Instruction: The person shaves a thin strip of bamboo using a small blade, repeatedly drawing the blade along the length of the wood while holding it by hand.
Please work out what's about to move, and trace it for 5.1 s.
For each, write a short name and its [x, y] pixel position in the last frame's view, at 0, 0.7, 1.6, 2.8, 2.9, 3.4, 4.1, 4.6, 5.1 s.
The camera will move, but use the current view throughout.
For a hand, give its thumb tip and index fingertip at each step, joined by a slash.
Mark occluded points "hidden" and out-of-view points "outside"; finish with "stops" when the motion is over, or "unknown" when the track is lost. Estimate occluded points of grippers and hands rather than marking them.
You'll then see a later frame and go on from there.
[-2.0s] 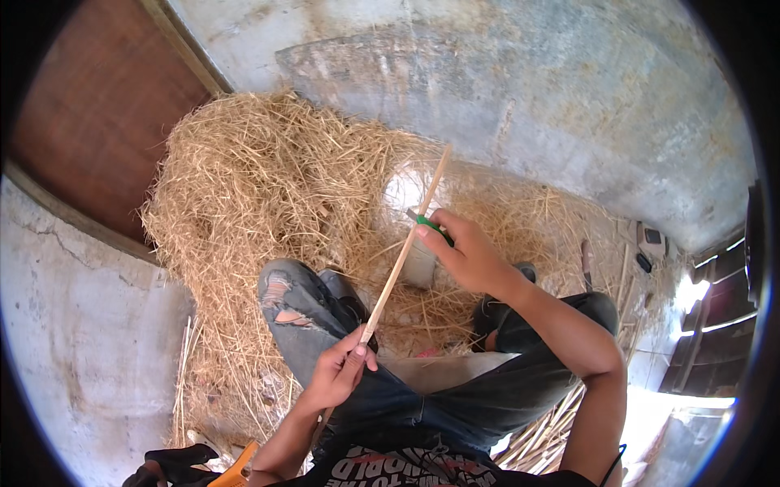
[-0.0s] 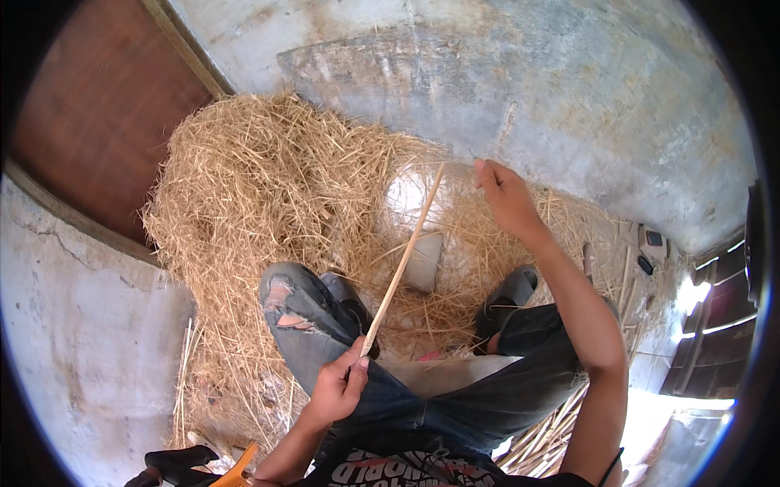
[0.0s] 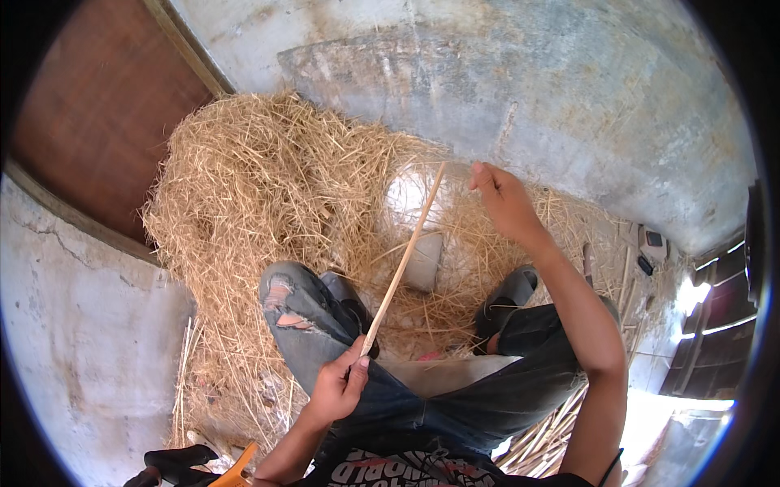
thin bamboo strip: [381, 312] [385, 316] [390, 294] [390, 301] [389, 306] [394, 304] [389, 304] [399, 285] [402, 291]
green utility knife: [484, 174] [451, 208] [401, 287] [398, 295] [422, 241] [445, 217] [421, 241] [443, 251] [429, 278]
left hand: [367, 363]/[367, 339] [371, 364]/[374, 340] [376, 343]/[381, 315] [380, 335]/[386, 309] [382, 336]/[387, 310] [388, 337]/[389, 311] [384, 339]/[387, 312] [396, 328]/[392, 299] [399, 325]/[394, 299]
right hand: [476, 167]/[480, 191] [435, 220]/[448, 237] [409, 275]/[425, 282] [407, 285]/[406, 283] [421, 248]/[428, 259] [429, 229]/[446, 244] [415, 255]/[421, 259] [418, 263]/[429, 267] [420, 282]/[425, 273]

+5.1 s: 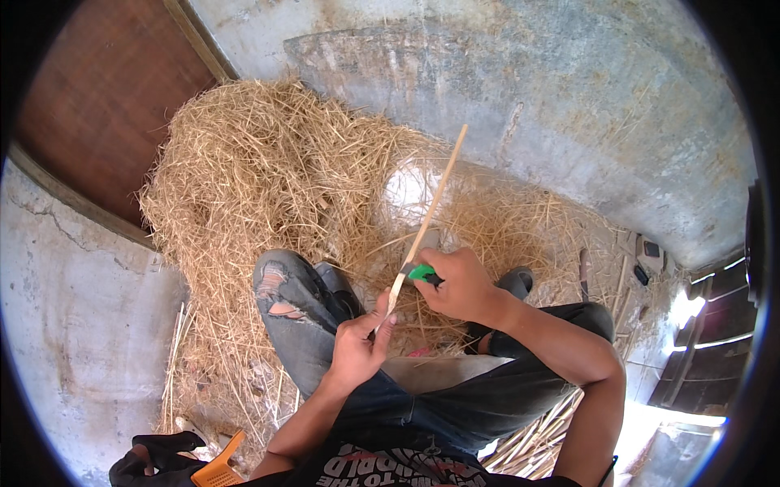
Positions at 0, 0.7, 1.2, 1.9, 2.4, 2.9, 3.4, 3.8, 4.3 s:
thin bamboo strip: [396, 286] [403, 277] [392, 278] [406, 276] [374, 265] [292, 232] [274, 256] [353, 326] [335, 342]
green utility knife: [424, 274] [456, 201] [411, 257] [432, 252] [406, 345] [426, 271] [438, 267] [480, 237] [450, 274]
left hand: [391, 320]/[387, 294] [395, 318]/[396, 287] [387, 322]/[390, 291] [401, 319]/[399, 286] [377, 301]/[371, 278] [297, 247]/[290, 220] [334, 230]/[356, 217] [411, 277]/[410, 247] [411, 275]/[406, 246]
right hand: [414, 278]/[420, 269] [447, 211]/[459, 227] [413, 258]/[429, 276] [413, 258]/[429, 264] [402, 343]/[407, 334] [401, 291]/[408, 283] [410, 253]/[398, 252] [457, 198]/[451, 210] [420, 239]/[421, 258]

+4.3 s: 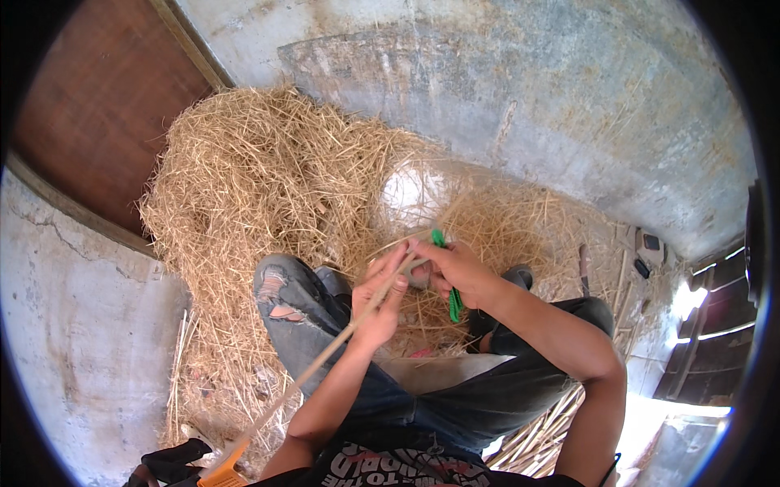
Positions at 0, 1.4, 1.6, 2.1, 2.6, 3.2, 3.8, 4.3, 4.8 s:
thin bamboo strip: [335, 345] [406, 219] [403, 221] [396, 220] [400, 220] [401, 226] [399, 243] [398, 244] [399, 236]
green utility knife: [447, 274] [415, 253] [414, 249] [400, 276] [412, 245] [409, 250] [413, 247] [416, 247] [409, 262]
left hand: [408, 276]/[403, 248] [386, 303]/[386, 276] [382, 302]/[385, 279] [384, 306]/[388, 284] [385, 310]/[389, 290] [376, 313]/[386, 295] [374, 326]/[383, 305] [374, 329]/[381, 309] [371, 331]/[379, 311]
right hand: [417, 240]/[418, 259] [402, 267]/[425, 264] [404, 258]/[423, 249] [394, 281]/[403, 273] [406, 255]/[422, 249] [402, 256]/[423, 276] [405, 257]/[423, 270] [405, 259]/[429, 253] [398, 271]/[424, 276]

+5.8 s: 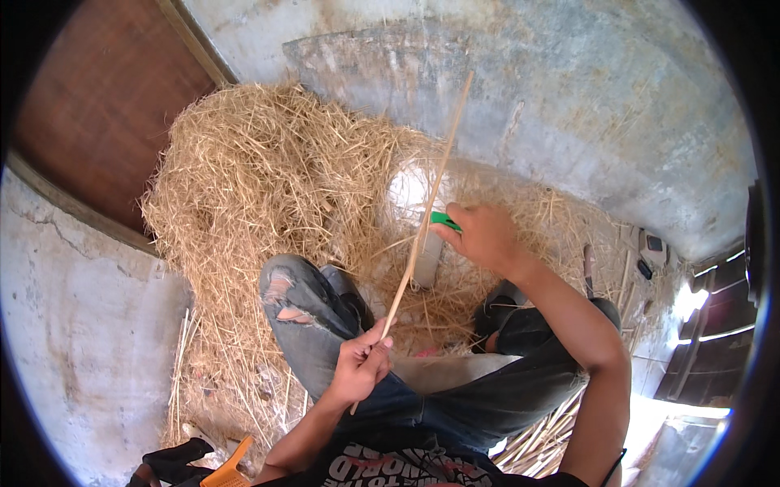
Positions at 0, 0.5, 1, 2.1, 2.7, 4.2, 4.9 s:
thin bamboo strip: [418, 243] [411, 241] [432, 289] [397, 234] [401, 253] [397, 244] [402, 262]
green utility knife: [445, 220] [424, 258] [583, 158] [403, 278] [418, 259] [399, 291] [461, 191]
left hand: [387, 340]/[394, 318] [381, 340]/[391, 321] [339, 406]/[348, 390] [381, 322]/[388, 301] [377, 340]/[382, 320] [383, 335]/[380, 312] [364, 373]/[369, 350]
right hand: [433, 233]/[455, 229] [421, 259]/[438, 261] [574, 149]/[575, 171] [402, 280]/[421, 276] [408, 270]/[427, 261] [399, 293]/[416, 288] [456, 194]/[463, 203]

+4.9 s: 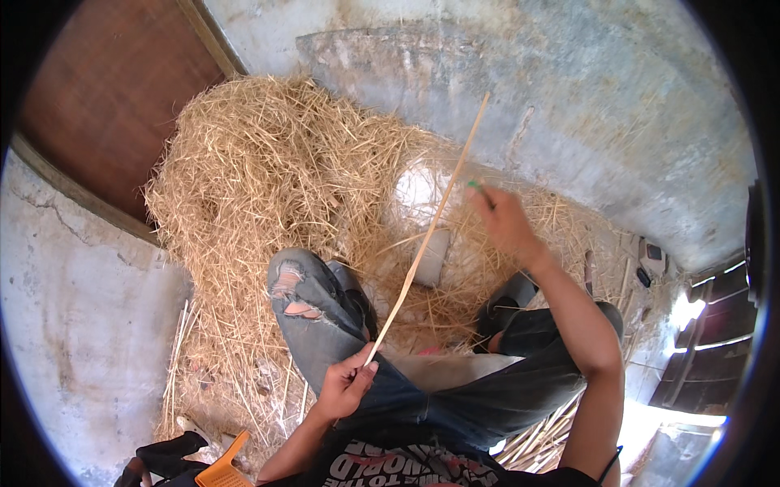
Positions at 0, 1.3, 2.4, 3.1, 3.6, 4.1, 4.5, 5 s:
thin bamboo strip: [418, 258] [440, 220] [422, 235] [449, 271] [396, 246] [422, 275] [442, 297] [406, 275]
green utility knife: [479, 191] [492, 205] [432, 277] [572, 146] [434, 264] [477, 196] [576, 146] [429, 265]
left hand: [375, 368]/[381, 345] [370, 366]/[385, 344] [400, 311]/[412, 290] [389, 366]/[404, 348] [371, 327]/[386, 308] [382, 348]/[403, 339] [362, 387]/[380, 373] [375, 351]/[383, 329]
right hand: [475, 194]/[480, 204] [475, 212]/[465, 224] [425, 291]/[448, 289] [562, 142]/[564, 173] [428, 272]/[446, 272] [471, 203]/[480, 224] [570, 139]/[571, 168] [425, 272]/[441, 273]

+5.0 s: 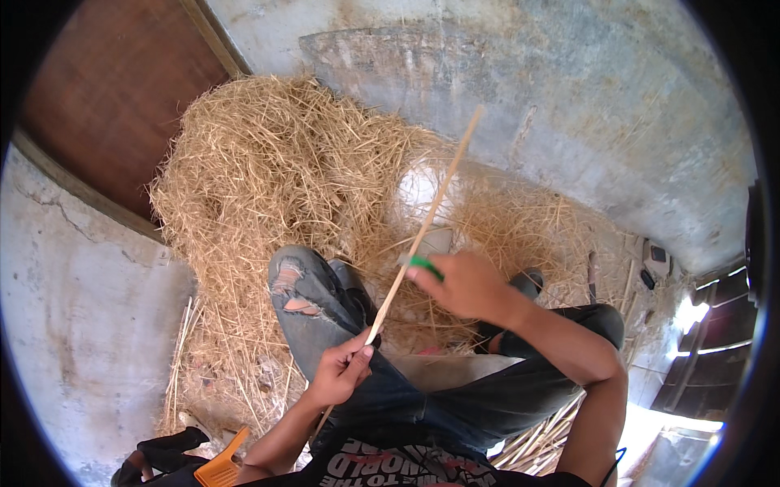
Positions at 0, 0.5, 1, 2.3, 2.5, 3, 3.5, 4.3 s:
thin bamboo strip: [401, 274] [410, 308] [379, 290] [394, 286] [398, 294] [399, 291] [395, 311] [413, 297]
green utility knife: [423, 264] [506, 186] [549, 156] [470, 203] [429, 256] [497, 187] [493, 190] [500, 199]
left hand: [369, 350]/[378, 328] [370, 374]/[382, 356] [341, 380]/[353, 364] [351, 373]/[365, 356] [355, 374]/[368, 356] [343, 385]/[358, 371] [336, 395]/[349, 383] [353, 392]/[369, 377]
right hand: [418, 271]/[436, 272] [488, 190]/[501, 213] [542, 151]/[541, 178] [462, 205]/[477, 223] [429, 251]/[449, 265] [486, 187]/[500, 212] [488, 191]/[499, 209] [475, 189]/[470, 205]

